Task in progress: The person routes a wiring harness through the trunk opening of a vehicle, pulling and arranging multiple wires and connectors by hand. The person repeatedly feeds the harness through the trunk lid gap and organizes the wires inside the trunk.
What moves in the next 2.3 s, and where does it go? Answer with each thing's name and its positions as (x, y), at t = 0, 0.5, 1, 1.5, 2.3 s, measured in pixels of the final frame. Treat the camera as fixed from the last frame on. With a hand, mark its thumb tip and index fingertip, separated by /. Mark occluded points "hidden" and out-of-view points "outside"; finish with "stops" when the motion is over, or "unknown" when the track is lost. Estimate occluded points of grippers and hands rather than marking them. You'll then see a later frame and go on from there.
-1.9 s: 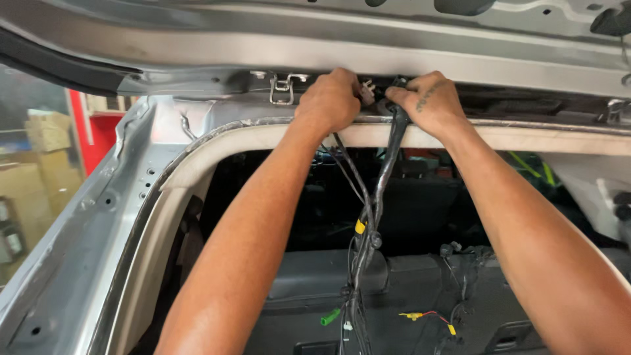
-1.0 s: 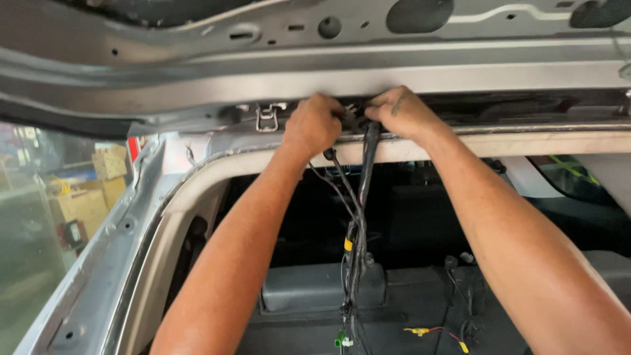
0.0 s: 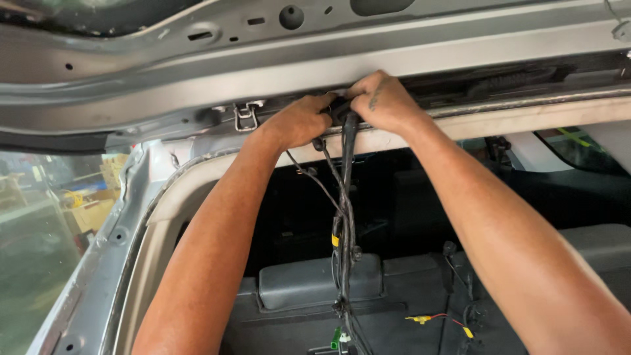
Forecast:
left hand: (324, 118)/(334, 98) (324, 115)/(331, 96) (312, 104)/(319, 102) (327, 103)/(336, 96) (311, 101)/(321, 97)
right hand: (356, 104)/(345, 98) (341, 105)/(341, 109) (356, 91)/(344, 90) (335, 104)/(339, 105) (355, 99)/(340, 94)

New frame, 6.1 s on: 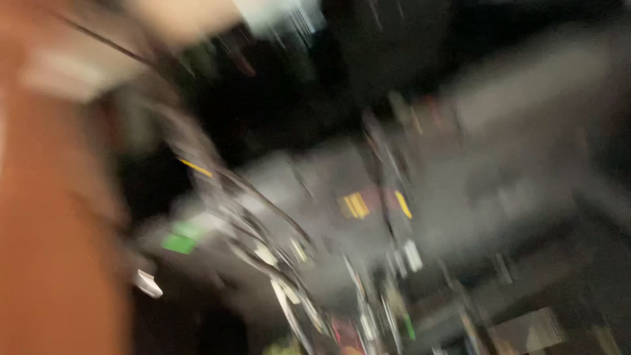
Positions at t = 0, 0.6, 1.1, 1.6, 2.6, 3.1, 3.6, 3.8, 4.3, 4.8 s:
black wiring harness with connectors: hidden (256, 117) (277, 115) (274, 113) (271, 115) (271, 116) (270, 117) (266, 116) (271, 117) (264, 118)
right hand: (470, 331)/(459, 305) outside outside unknown

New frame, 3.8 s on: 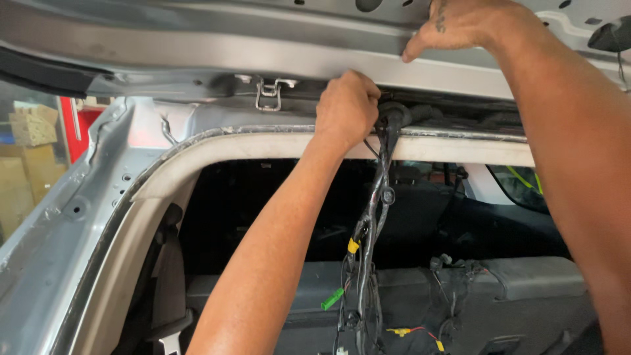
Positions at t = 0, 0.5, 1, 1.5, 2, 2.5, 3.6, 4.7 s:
black wiring harness with connectors: (369, 223) (368, 224) (366, 224) (364, 225) (358, 221) (355, 222) (328, 194) (349, 194)
left hand: (367, 100)/(376, 98) (371, 101)/(378, 91) (370, 101)/(381, 98) (370, 98)/(381, 95) (358, 104)/(359, 101) (366, 91)/(363, 82) (339, 119)/(339, 112) (354, 108)/(333, 94)
right hand: (408, 62)/(436, 31) (413, 58)/(433, 31) (415, 45)/(431, 11) (429, 35)/(435, 18) (435, 24)/(436, 7) (450, 21)/(456, 10) (472, 12)/outside outside

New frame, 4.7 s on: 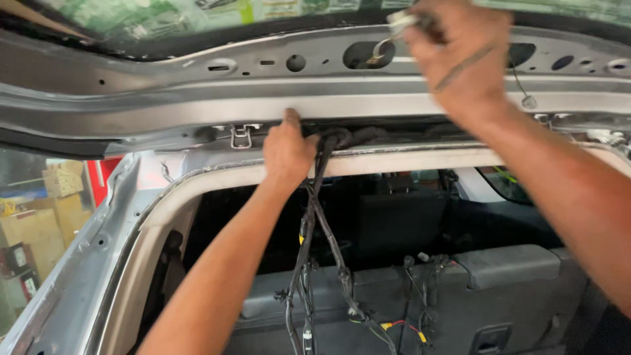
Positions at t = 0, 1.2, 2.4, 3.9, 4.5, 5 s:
black wiring harness with connectors: (314, 207) (312, 231) (311, 210) (308, 220) (306, 232) (309, 226)
left hand: (316, 136)/(298, 127) (303, 177)/(294, 158) (289, 148)/(293, 135) (273, 121)/(282, 108) (294, 154)/(299, 132) (298, 148)/(305, 140)
right hand: (414, 34)/(420, 23) (445, 23)/(445, 23) (449, 124)/(446, 86) (374, 63)/(379, 47) (413, 73)/(390, 49) (397, 55)/(385, 47)

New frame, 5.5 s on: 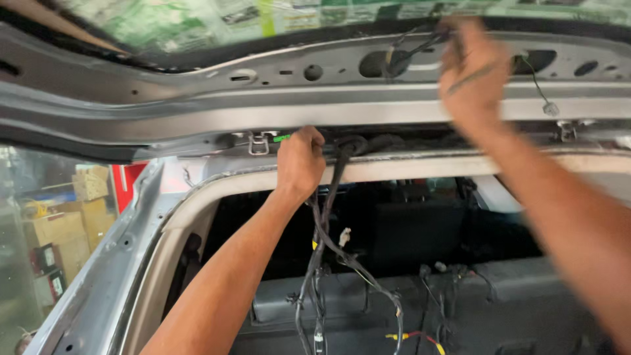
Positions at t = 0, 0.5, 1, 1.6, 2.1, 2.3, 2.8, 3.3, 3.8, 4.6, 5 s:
black wiring harness with connectors: (322, 229) (327, 231) (332, 229) (328, 211) (323, 206) (329, 209) (331, 214) (329, 213) (334, 232) (327, 203) (342, 204)
left hand: (313, 148)/(319, 142) (330, 162)/(333, 150) (316, 186)/(305, 163) (314, 144)/(311, 135) (324, 141)/(325, 136) (341, 154)/(341, 142) (355, 153)/(353, 139) (358, 147)/(342, 134) (333, 175)/(315, 167) (319, 132)/(318, 128) (325, 135)/(321, 130)
right hand: (453, 49)/(444, 32) (485, 101)/(470, 76) (487, 114)/(468, 76) (536, 47)/(515, 56) (465, 216)/(432, 183) (478, 213)/(442, 179) (468, 203)/(431, 160) (460, 187)/(437, 149) (546, 183)/(499, 135) (569, 104)/(535, 56) (608, 7)/(568, 8)

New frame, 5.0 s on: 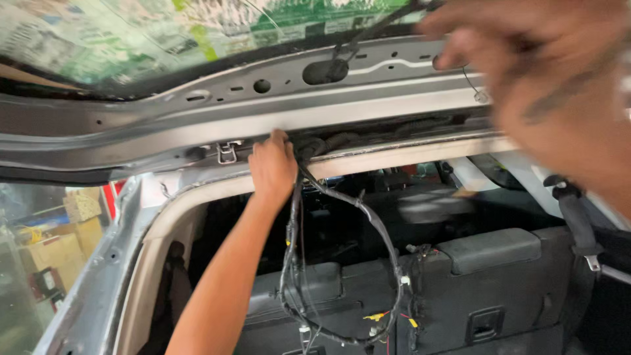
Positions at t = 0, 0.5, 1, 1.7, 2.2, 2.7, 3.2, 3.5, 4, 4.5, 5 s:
black wiring harness with connectors: (297, 202) (292, 217) (292, 216) (300, 211) (326, 195) (301, 217) (300, 230) (304, 230) (307, 234) (309, 237) (313, 232)
left hand: (287, 139)/(283, 136) (330, 174)/(337, 178) (261, 145)/(258, 145) (274, 148)/(270, 150) (319, 189)/(299, 179) (286, 172)/(284, 167) (270, 144)/(269, 138) (264, 151)/(262, 144) (262, 150)/(260, 143) (274, 176)/(279, 163) (272, 146)/(273, 138)
right hand: (445, 34)/(422, 34) (509, 63)/(483, 58) (502, 93)/(500, 63) (525, 270)/(507, 230) (468, 231)/(464, 218) (374, 98)/(375, 106) (364, 118)/(359, 118) (349, 123)/(351, 92) (335, 147)/(322, 130) (330, 142)/(325, 135) (330, 138)/(318, 130)

